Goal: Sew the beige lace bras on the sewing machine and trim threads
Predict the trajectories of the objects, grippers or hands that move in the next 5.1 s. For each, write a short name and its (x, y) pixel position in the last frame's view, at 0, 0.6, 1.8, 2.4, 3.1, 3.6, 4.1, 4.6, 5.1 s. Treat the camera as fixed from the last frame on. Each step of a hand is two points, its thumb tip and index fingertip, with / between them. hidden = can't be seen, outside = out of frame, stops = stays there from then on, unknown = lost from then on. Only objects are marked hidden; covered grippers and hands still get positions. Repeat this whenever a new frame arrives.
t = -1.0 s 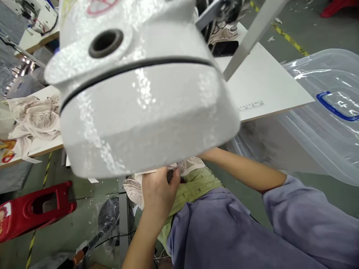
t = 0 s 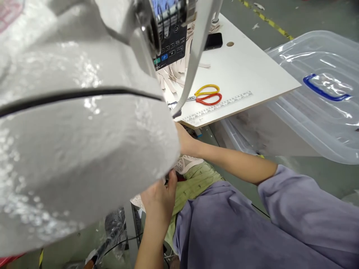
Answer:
beige lace bra: (185, 164) (179, 164) (190, 170) (181, 174) (182, 170) (173, 179) (175, 181) (174, 182) (170, 181)
red and yellow scissors: (203, 96) (203, 96) (203, 96) (203, 96) (203, 96) (207, 109) (212, 185) (200, 183) (189, 189)
left hand: (169, 170)/(158, 154) (172, 171)/(163, 152) (191, 194)/(187, 181) (174, 183)/(179, 193) (172, 174)/(172, 185) (161, 183)/(164, 190) (162, 183)/(166, 187) (164, 189)/(168, 191) (160, 183)/(164, 190)
right hand: (157, 137)/(148, 131) (160, 135)/(151, 130) (191, 199)/(191, 201) (180, 182)/(176, 173) (184, 159)/(178, 159) (207, 107)/(206, 101) (217, 196)/(207, 184) (204, 189)/(195, 181) (193, 196)/(185, 184)

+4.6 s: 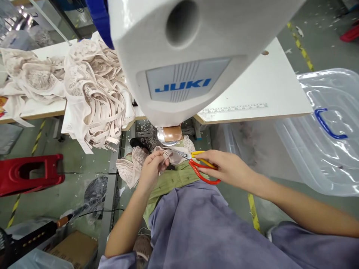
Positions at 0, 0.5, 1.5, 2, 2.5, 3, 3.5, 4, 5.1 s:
beige lace bra: (177, 153) (168, 151) (164, 153) (185, 154) (185, 122) (184, 120) (183, 123) (196, 115) (218, 117)
red and yellow scissors: (197, 164) (187, 165) hidden hidden (224, 85) stops
left hand: (166, 157)/(169, 160) (164, 151)/(164, 159) (170, 157)/(172, 163) (173, 171)/(179, 150) (190, 173)/(168, 142) (178, 150)/(173, 129) (177, 150)/(172, 129) (176, 149)/(160, 127) (184, 150)/(167, 125)
right hand: (201, 167)/(194, 159) (190, 171)/(185, 160) (188, 151)/(184, 142) (192, 140)/(190, 145) (183, 128)/(185, 132) (176, 111)/(176, 113) unknown

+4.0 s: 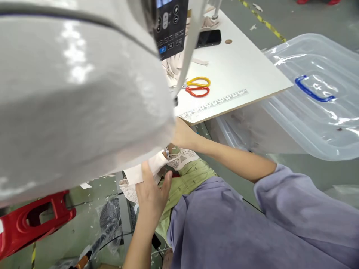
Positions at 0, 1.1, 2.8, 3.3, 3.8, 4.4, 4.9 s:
beige lace bra: (160, 162) (154, 161) (177, 165) (179, 165) (193, 146) (174, 154) (176, 153)
beige lace bra: (129, 191) (129, 191) (129, 191) (129, 191) (129, 191) (129, 191) (140, 209)
left hand: (167, 171)/(144, 154) (175, 170)/(149, 152) (180, 191)/(187, 200) (195, 199)/(174, 193) (171, 175)/(168, 165) (161, 175)/(155, 170) (151, 206)/(155, 216)
right hand: (155, 133)/(155, 131) (172, 148)/(175, 146) (196, 185)/(197, 186) (190, 173)/(188, 175) (244, 126)/(243, 126) (180, 161)/(171, 153) (162, 207)/(155, 192)

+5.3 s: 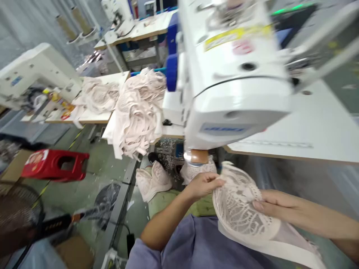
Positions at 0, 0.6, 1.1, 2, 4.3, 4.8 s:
beige lace bra: (247, 211) (249, 190) (231, 165) (206, 171) (203, 177) (202, 178)
beige bra strap: hidden (242, 86) (244, 131) hidden hidden hidden
left hand: (221, 179)/(217, 184) (246, 173)/(236, 185) (220, 163)/(222, 156) (198, 158)/(198, 154) (205, 152)/(206, 152) (204, 152)/(206, 151)
right hand: (244, 202)/(243, 213) (225, 102)/(231, 98) (244, 130)/(242, 134) (212, 139)/(215, 141) unknown

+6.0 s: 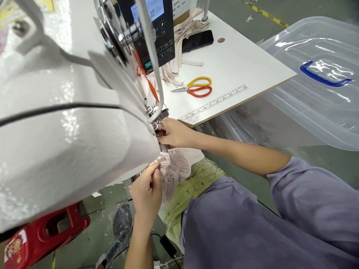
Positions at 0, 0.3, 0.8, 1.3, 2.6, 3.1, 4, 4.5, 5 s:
beige lace bra: (175, 168) (176, 169) (175, 171) (171, 172) (168, 170) (170, 167) (233, 196) (197, 184) (183, 185)
beige bra strap: hidden hidden hidden hidden hidden (157, 143) (177, 141) (193, 162) (206, 179)
left hand: (155, 171)/(159, 163) (157, 170)/(161, 162) (156, 172)/(156, 161) (153, 168)/(154, 158) (145, 170)/(142, 165) (152, 162)/(148, 163) (221, 197)/(221, 181) (170, 192)/(168, 197) (144, 187)/(141, 182)
right hand: (154, 140)/(155, 140) (155, 140)/(155, 140) (157, 137)/(158, 138) (155, 138)/(156, 137) (152, 137)/(150, 136) (154, 135)/(154, 134) (181, 149)/(185, 148) unknown

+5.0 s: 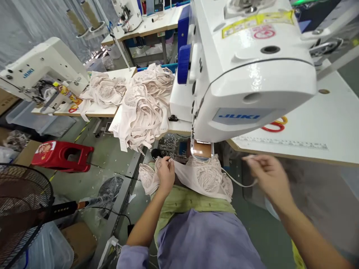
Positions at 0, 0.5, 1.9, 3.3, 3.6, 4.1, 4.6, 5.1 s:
beige lace bra: (205, 179) (213, 183) (208, 190) (224, 179) (224, 180) (225, 176) (219, 162) (213, 162)
beige bra strap: (240, 183) (213, 175) (202, 184) (223, 167) (223, 168) (221, 163) (210, 146) (206, 145)
left hand: (170, 161)/(168, 156) (212, 178)/(214, 174) (199, 183)/(197, 186) (216, 169)/(218, 171) (217, 169)/(219, 169) (215, 164)/(211, 169) (196, 154)/(207, 149) (193, 151)/(202, 147)
right hand: (245, 154)/(251, 159) (215, 178)/(216, 176) unknown

